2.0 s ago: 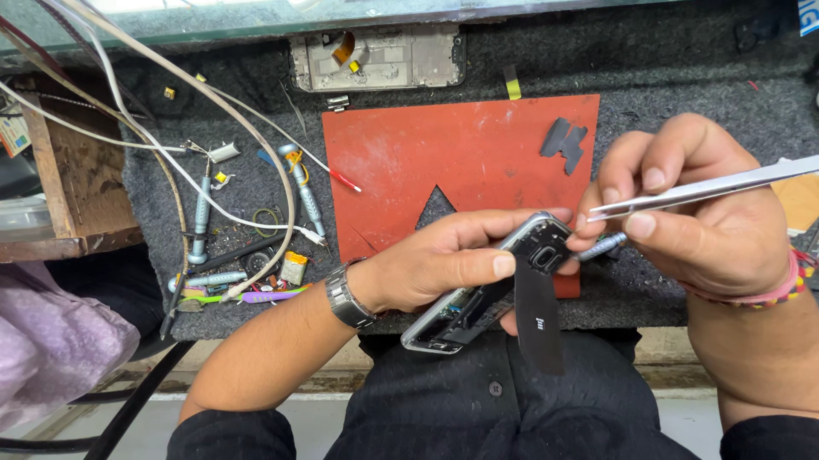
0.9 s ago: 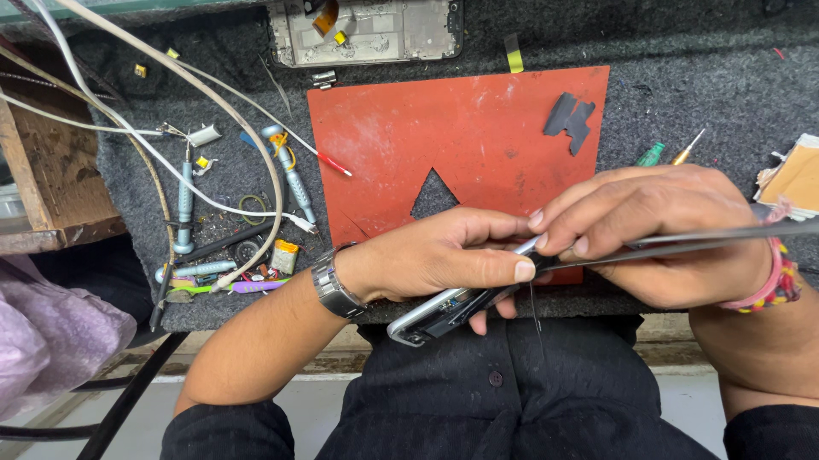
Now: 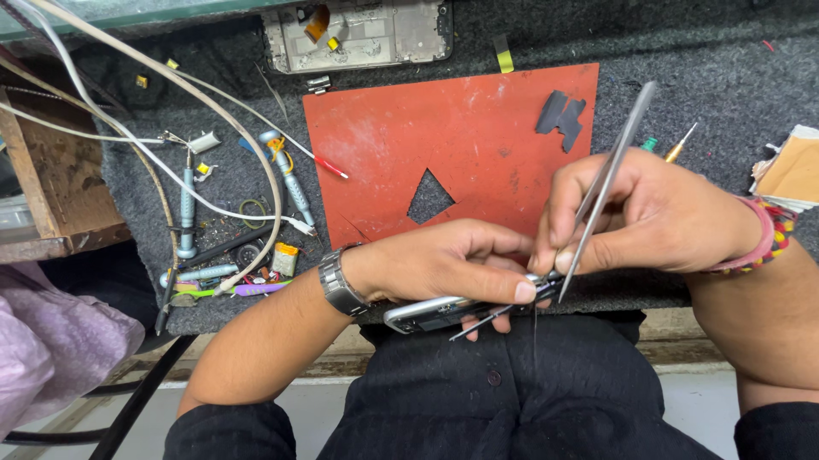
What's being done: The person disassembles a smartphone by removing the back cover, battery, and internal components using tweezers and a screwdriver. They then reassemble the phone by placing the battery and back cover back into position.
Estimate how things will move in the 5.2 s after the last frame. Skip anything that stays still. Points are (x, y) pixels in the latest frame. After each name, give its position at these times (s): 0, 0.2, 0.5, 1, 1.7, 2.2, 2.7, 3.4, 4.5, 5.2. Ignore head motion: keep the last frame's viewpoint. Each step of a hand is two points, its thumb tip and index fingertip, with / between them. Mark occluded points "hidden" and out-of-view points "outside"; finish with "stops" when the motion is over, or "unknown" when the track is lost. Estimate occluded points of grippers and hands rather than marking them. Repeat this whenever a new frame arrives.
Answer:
opened silver smartphone: (468, 304) (468, 293) (462, 277) (466, 272) (464, 256) (492, 229) (495, 238) (438, 228) (437, 200) (430, 173)
metal tweezers: (607, 189) (635, 171) (662, 146) (693, 188) (594, 244) (627, 215) (655, 213) (667, 191) (643, 200) (789, 111)
black inner phone cover with flap: (530, 299) (530, 284) (522, 272) (525, 261) (508, 231) (537, 217) (546, 227) (505, 241) (527, 235) (734, 140)
battery with silver label: hidden hidden (449, 297) (459, 291) hidden hidden hidden (439, 251) (441, 226) (436, 202)
left hand: (529, 289)/(550, 293) (515, 268)/(555, 262) (501, 247)/(554, 239) (499, 240)/(555, 225) (502, 225)/(541, 185) (523, 205)/(559, 181) (527, 216)/(566, 201) (459, 176)/(535, 160) (435, 139)/(514, 115) (400, 104)/(484, 67)
right hand: (575, 262)/(566, 245) (584, 240)/(582, 216) (594, 220)/(603, 191) (581, 233)/(601, 214) (544, 229)/(536, 183) (553, 194)/(569, 170) (564, 208)/(580, 189) (571, 198)/(608, 198) (582, 206)/(578, 195) outside/(813, 89)

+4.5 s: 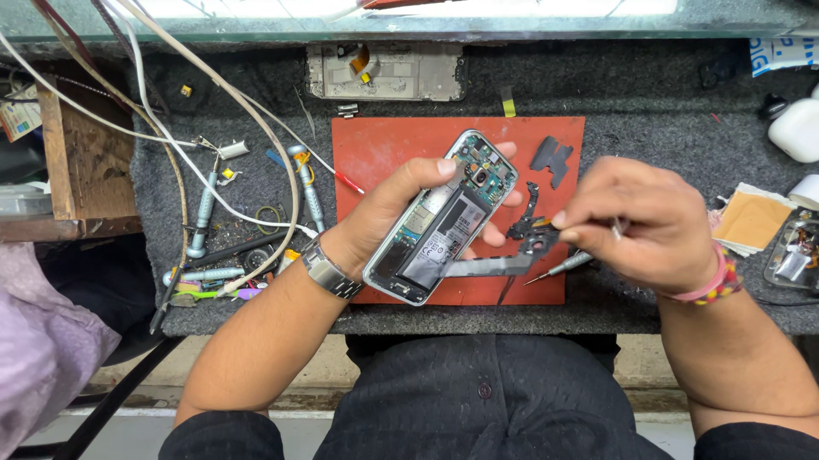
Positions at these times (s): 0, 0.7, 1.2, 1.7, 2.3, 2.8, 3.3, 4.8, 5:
opened silver smartphone: (440, 217) (437, 193) (446, 203) (449, 203) (444, 197) (459, 206) (465, 219) (423, 171) (413, 160)
metal tweezers: (618, 229) (730, 162) (778, 202) (671, 303) (645, 218) (623, 149) (560, 176) (535, 185) (516, 188)
black inner phone cover with flap: (518, 256) (689, 183) (679, 122) (605, 191) hidden hidden hidden hidden hidden
battery with silver label: (443, 241) (441, 219) (449, 228) (452, 227) (447, 220) (463, 227) (472, 236) (439, 185) (429, 176)
left hand: (447, 161)/(510, 151) (419, 129)/(488, 108) (425, 137)/(499, 117) (433, 138)/(502, 121) (424, 130)/(494, 113) (447, 135)/(512, 141) (466, 160)/(520, 181) (362, 103)/(458, 99) (341, 97)/(449, 83)
right hand: (567, 232)/(563, 221) (754, 158)/(746, 146) (736, 153)/(779, 138) (654, 216)/(685, 217) outside (559, 185)/(565, 167) (510, 187)/(514, 168) (534, 204)/(513, 173) (546, 216)/(515, 191)

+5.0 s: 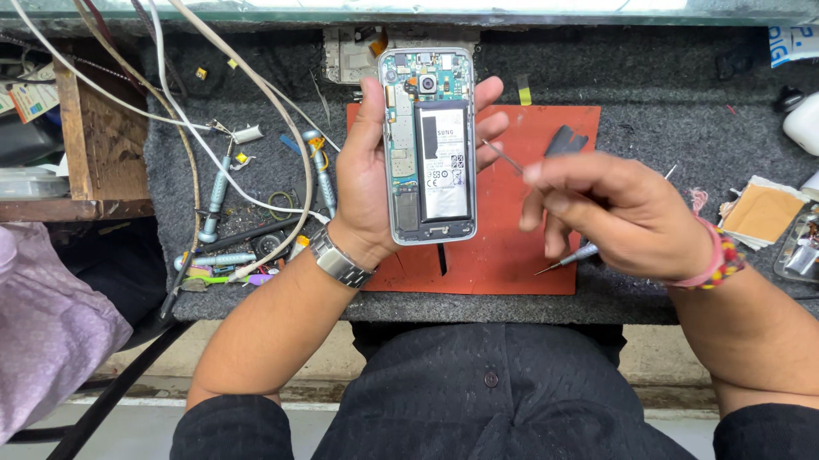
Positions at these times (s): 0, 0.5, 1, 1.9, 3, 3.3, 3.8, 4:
opened silver smartphone: (429, 146) (431, 138) (428, 136) (455, 156) (419, 157) (421, 161) (431, 155) (431, 154)
metal tweezers: (531, 175) (664, 155) (595, 219) (552, 258) (514, 244) (532, 252) (576, 254) (627, 272)
battery with silver label: (444, 162) (446, 159) (454, 150) (474, 171) (454, 149) (461, 155) (465, 156) (457, 154)
left hand: (359, 80)/(467, 68) (355, 81)/(463, 67) (399, 109)/(451, 83) (440, 127)/(492, 110) (398, 117)/(449, 120) (415, 121)/(436, 98) (438, 126)/(470, 117) (442, 136)/(468, 117)
right hand: (561, 203)/(530, 178) (675, 163)/(617, 173) (538, 216)/(565, 213) (518, 256)/(525, 253) (492, 232)/(470, 231) (504, 238)/(483, 236) (525, 232)/(522, 234) (585, 265)/(555, 236)

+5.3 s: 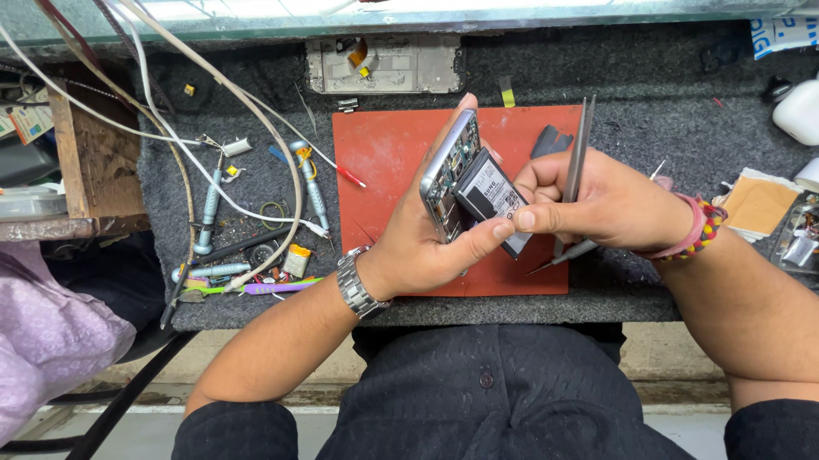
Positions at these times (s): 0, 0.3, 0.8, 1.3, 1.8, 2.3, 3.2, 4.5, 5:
opened silver smartphone: (449, 176) (451, 183) (455, 198) (468, 230) (474, 238) (428, 187) (448, 190) (459, 198) (466, 190)
metal tweezers: (577, 166) (585, 163) (585, 178) (578, 214) (587, 245) (609, 270) (759, 35) hidden (568, 248)
battery with silver label: (494, 202) (494, 203) (498, 209) (501, 224) (512, 235) (551, 246) (521, 216) stops
left hand: (500, 231)/(463, 115) (511, 241)/(459, 119) (519, 248)/(457, 127) (524, 283)/(484, 156) (530, 293)/(491, 157) (498, 260)/(407, 98) (394, 121)/(488, 119) (432, 138)/(500, 140) (435, 133)/(495, 143)
right hand: (523, 220)/(525, 219) (521, 219)/(531, 220) (522, 223)/(529, 210) (504, 248)/(533, 215) (510, 244)/(525, 212) (518, 257)/(561, 248) (710, 34)/(749, 20) outside/(749, 4) (525, 251)/(541, 174)

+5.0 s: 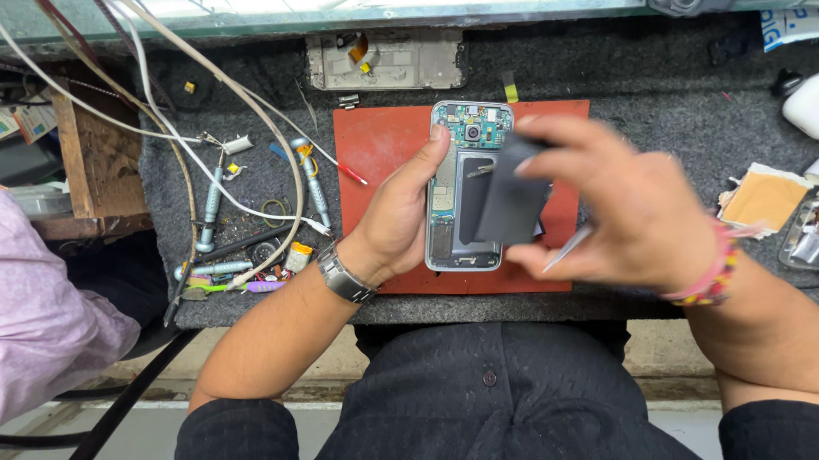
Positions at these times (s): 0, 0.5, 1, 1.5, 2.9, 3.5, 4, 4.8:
opened silver smartphone: (468, 187) (465, 188) (462, 193) (451, 180) (464, 161) (461, 159) (432, 166) (453, 199)
metal tweezers: (572, 245) (545, 247) (585, 209) (568, 192) (579, 153) (600, 144) (631, 118) (645, 105)
black battery: (514, 189) (478, 208) (473, 213) (466, 201) (495, 169) (511, 163) (576, 140) (609, 136)
left hand: (437, 129)/(498, 139) (478, 176)/(505, 159) (493, 213)/(502, 176) (489, 195)/(487, 162) (453, 150)/(463, 114) (457, 153)/(456, 110) (436, 139)/(420, 103) (477, 186)/(453, 101)
right hand: (528, 249)/(545, 170) (491, 277)/(497, 189) (514, 234)/(534, 151) (505, 215)/(505, 154) (522, 181)/(514, 153) (540, 173)/(534, 144) (594, 145)/(592, 111) (628, 134)/(627, 103)

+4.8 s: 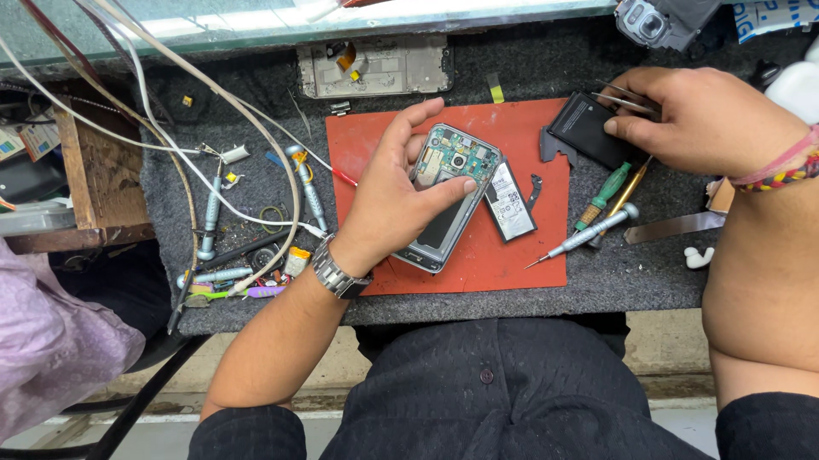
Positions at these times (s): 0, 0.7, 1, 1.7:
opened silver smartphone: (445, 198) (440, 185) (424, 175) (425, 173)
left hand: (468, 185)/(441, 103) (457, 175)/(432, 88) (432, 168)/(415, 88) (434, 143)/(414, 94)

